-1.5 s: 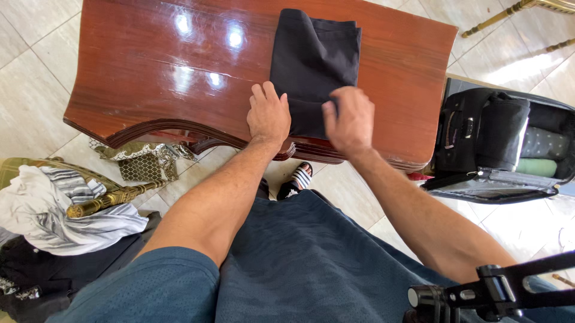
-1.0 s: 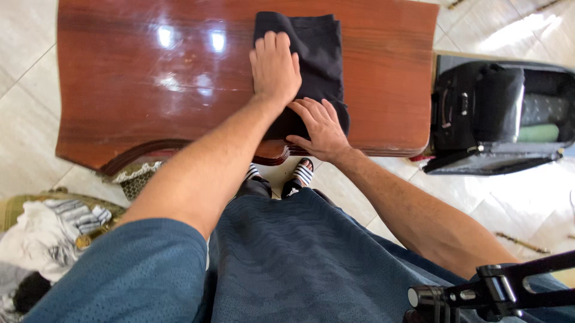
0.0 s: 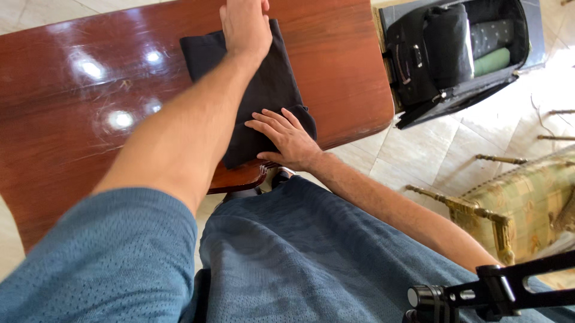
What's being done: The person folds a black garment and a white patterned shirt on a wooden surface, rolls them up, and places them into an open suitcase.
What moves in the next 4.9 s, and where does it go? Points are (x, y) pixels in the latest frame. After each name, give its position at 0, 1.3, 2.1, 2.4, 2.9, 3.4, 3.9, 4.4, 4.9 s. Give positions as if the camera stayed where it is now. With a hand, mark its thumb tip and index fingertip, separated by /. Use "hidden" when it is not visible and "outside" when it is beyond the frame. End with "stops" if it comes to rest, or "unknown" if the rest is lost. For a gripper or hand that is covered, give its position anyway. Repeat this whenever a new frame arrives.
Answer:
black garment: (253, 94) (248, 102) (256, 100) (260, 102) (261, 105) (250, 109) (253, 117) (264, 107) (261, 108)
left hand: (264, 17)/(264, 9) (252, 161)/(243, 128) (225, 101)/(216, 110) (224, 96)/(218, 114) (203, 92)/(200, 100) (250, 153)/(243, 119) (239, 148)/(230, 121) (215, 83)/(203, 89) (211, 87)/(201, 93)
right hand: (258, 159)/(248, 122) (281, 152)/(266, 122) (289, 93)/(293, 93) (296, 100)/(300, 100) (296, 103)/(305, 99) (279, 110)/(284, 104) (285, 139)/(282, 114) (287, 88)/(303, 85) (289, 85)/(303, 89)

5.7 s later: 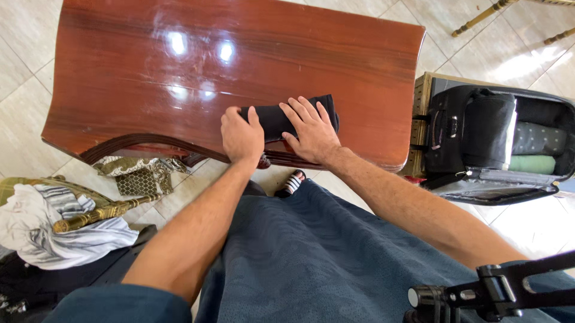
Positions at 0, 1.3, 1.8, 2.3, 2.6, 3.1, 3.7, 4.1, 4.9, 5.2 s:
black garment: (280, 119) (349, 154) (411, 179) (421, 165) (437, 168) (509, 177) (530, 147) (506, 120) (485, 131) (479, 132)
left hand: (253, 109)/(239, 111) (337, 159)/(328, 152) (401, 174)/(392, 169) (407, 154)/(399, 150) (426, 154)/(412, 148) (510, 159)/(491, 148) (518, 143)/(502, 134) (481, 121)/(471, 109) (463, 130)/(470, 118) (456, 134)/(459, 118)
right hand: (284, 136)/(283, 104) (377, 160)/(386, 164) (453, 187)/(443, 178) (460, 178)/(465, 174) (476, 182)/(481, 180) (546, 198)/(548, 197) (572, 156)/(574, 151) (544, 123)/(548, 116) (501, 140)/(508, 117) (496, 137)/(501, 120)

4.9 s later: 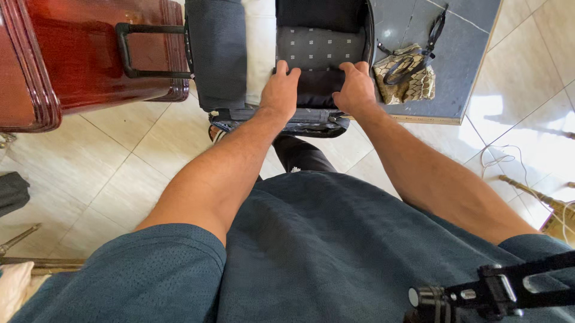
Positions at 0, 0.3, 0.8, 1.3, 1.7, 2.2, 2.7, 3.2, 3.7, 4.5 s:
black garment: (318, 88) (315, 89) (313, 95) outside stops
left hand: (288, 88)/(296, 73) (286, 94)/(290, 72) (289, 94)/(283, 72) (251, 118)/(258, 115) (206, 210)/(216, 195) outside outside outside outside outside
right hand: (337, 98)/(344, 68) (331, 93)/(342, 70) (343, 90)/(353, 74) (328, 111)/(323, 104) (251, 192)/(243, 179) outside/(64, 317) outside outside outside outside

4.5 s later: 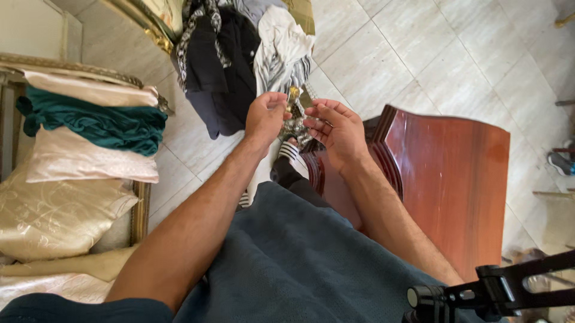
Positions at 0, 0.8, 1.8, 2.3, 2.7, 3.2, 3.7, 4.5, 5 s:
white shirt with gray streaks: (282, 52) (249, 81) (312, 91) (293, 36) outside (348, 35) (369, 100) (367, 147) (362, 138)
left hand: (285, 104)/(287, 98) (233, 117)/(225, 113) (295, 77)/(298, 89) (306, 5)/(308, 14) outside outside (361, 54)/(378, 46) (400, 118)/(421, 91) (325, 154)/(357, 144)
right hand: (322, 106)/(315, 104) (301, 98)/(295, 95) (343, 91)/(333, 68) (304, 52)/(301, 44) (277, 57)/(279, 49) (345, 83)/(350, 82) (424, 149)/(430, 155) (445, 198)/(467, 207) (328, 180)/(353, 192)

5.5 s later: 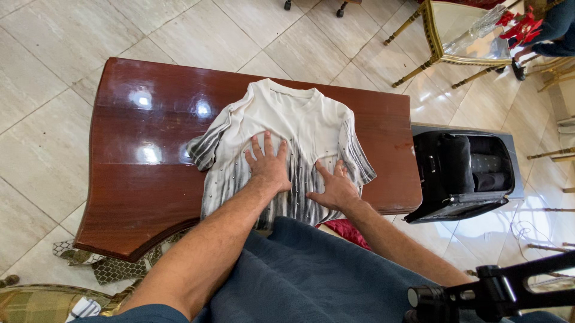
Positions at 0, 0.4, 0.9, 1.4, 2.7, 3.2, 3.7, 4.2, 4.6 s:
white shirt with gray streaks: (283, 153) (265, 144) (267, 143) (272, 153) (274, 149) (281, 147) (281, 150) (277, 150) (276, 142)
left hand: (284, 189)/(283, 141) (276, 171)/(295, 131) (265, 154)/(294, 123) (271, 153)/(291, 117) (275, 166)/(250, 122) (279, 175)/(249, 131) (279, 184)/(246, 142) (281, 178)/(245, 139) (271, 181)/(242, 140)
right hand: (307, 196)/(319, 161) (301, 167)/(299, 136) (294, 160)/(292, 138) (284, 198)/(287, 172) (313, 195)/(327, 174) (324, 165)/(324, 142) (326, 172)/(340, 153) (325, 165)/(332, 145) (330, 142)/(338, 121)

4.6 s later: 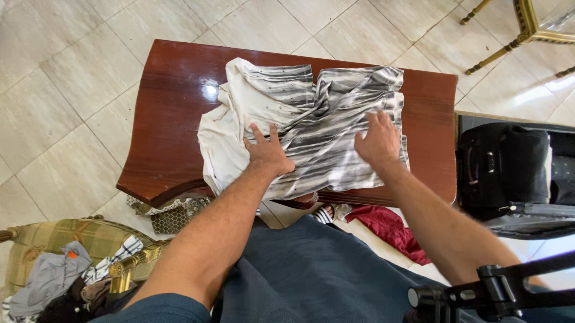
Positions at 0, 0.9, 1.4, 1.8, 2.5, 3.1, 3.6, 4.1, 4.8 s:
white shirt with gray streaks: (301, 130) (306, 125) (300, 136) (295, 124) (298, 118) (288, 116) (278, 119) (283, 113) (296, 114)
left hand: (290, 167)/(268, 124) (296, 154)/(270, 118) (278, 144)/(264, 114) (271, 106)/(254, 80) (283, 147)/(266, 115) (246, 117)/(238, 105) (232, 160)/(216, 132) (233, 127)/(220, 90) (240, 184)/(226, 186)
right hand: (357, 136)/(370, 116) (360, 152)/(376, 130) (352, 160)/(376, 139) (349, 168)/(379, 156) (344, 170)/(380, 154) (344, 170)/(373, 148) (335, 167)/(352, 143) (299, 178)/(299, 152) (307, 146)/(313, 119)

